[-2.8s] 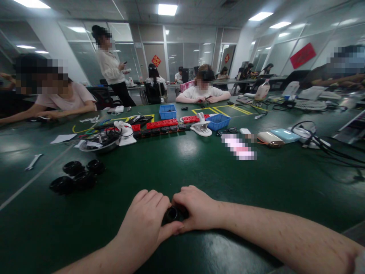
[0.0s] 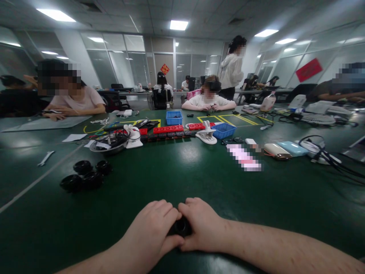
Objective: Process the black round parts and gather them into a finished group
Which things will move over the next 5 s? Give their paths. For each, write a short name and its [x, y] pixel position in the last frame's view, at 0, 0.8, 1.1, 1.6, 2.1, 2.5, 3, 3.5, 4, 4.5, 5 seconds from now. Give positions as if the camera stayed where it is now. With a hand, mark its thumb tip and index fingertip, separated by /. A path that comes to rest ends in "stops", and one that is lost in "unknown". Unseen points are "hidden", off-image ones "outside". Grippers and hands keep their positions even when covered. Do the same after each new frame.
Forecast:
black round part with central tube: [180, 226] [180, 230] [179, 226] [179, 230] [179, 227] [178, 226] [179, 233] [179, 233] [179, 235] [178, 232] [179, 240]
left hand: [177, 239]/[179, 224] [171, 231]/[191, 227] [177, 238]/[181, 222] [171, 234]/[192, 228] [180, 240]/[176, 226] [181, 237]/[189, 218] [176, 239]/[188, 230] [187, 247]/[182, 224] [173, 238]/[191, 234] [181, 246]/[174, 230] [168, 237]/[194, 242]
right hand: [176, 250]/[181, 224] [183, 245]/[183, 225] [177, 250]/[181, 223] [185, 243]/[182, 229] [179, 251]/[182, 222] [183, 251]/[176, 225] [184, 251]/[185, 228] [182, 260]/[178, 226] [186, 250]/[188, 231] [180, 258]/[181, 229] [187, 247]/[183, 233]

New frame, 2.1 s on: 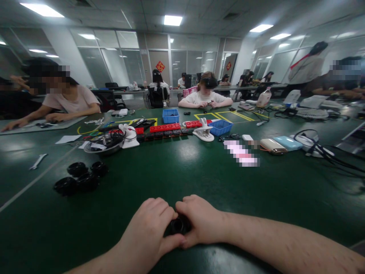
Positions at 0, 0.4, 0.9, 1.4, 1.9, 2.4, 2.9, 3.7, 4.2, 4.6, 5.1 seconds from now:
black round part with central tube: [177, 225] [176, 225] [177, 231] [177, 231] [178, 233] [176, 231] [178, 238] [177, 233] [177, 235] [175, 223] [174, 219]
left hand: [179, 238]/[174, 225] [179, 235]/[187, 217] [174, 238]/[186, 228] [185, 245]/[180, 222] [171, 237]/[189, 232] [179, 245]/[172, 229] [165, 236]/[192, 240] [181, 251]/[184, 221] [170, 238]/[188, 233] [178, 241]/[172, 220] [175, 242]/[176, 213]
right hand: [178, 249]/[180, 221] [182, 248]/[174, 224] [183, 249]/[184, 226] [181, 258]/[176, 225] [185, 247]/[186, 228] [179, 256]/[180, 227] [186, 244]/[181, 231] [182, 254]/[176, 227] [185, 247]/[185, 230] [174, 247]/[179, 219] [173, 240]/[170, 208]

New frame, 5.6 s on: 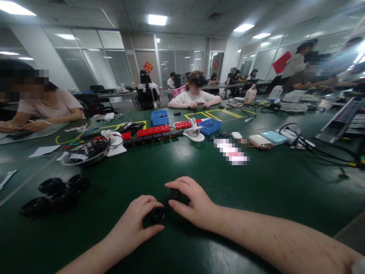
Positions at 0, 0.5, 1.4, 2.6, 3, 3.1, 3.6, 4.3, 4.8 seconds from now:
black round part with central tube: [157, 215] [156, 216] [146, 214] hidden [39, 236] stops
black round ring part: [177, 196] [177, 198] [172, 205] [176, 205] [175, 207] [176, 207] [173, 205] [144, 220] [87, 227]
left hand: [160, 225]/[164, 212] [161, 224]/[162, 210] [148, 221]/[152, 205] unknown
right hand: [172, 203]/[167, 187] [173, 204]/[178, 202] [172, 212]/[166, 202] [172, 215]/[166, 192] [174, 217]/[166, 198] [173, 221]/[165, 193] [179, 182]/[176, 167] [176, 190]/[172, 178] [175, 194]/[170, 183]

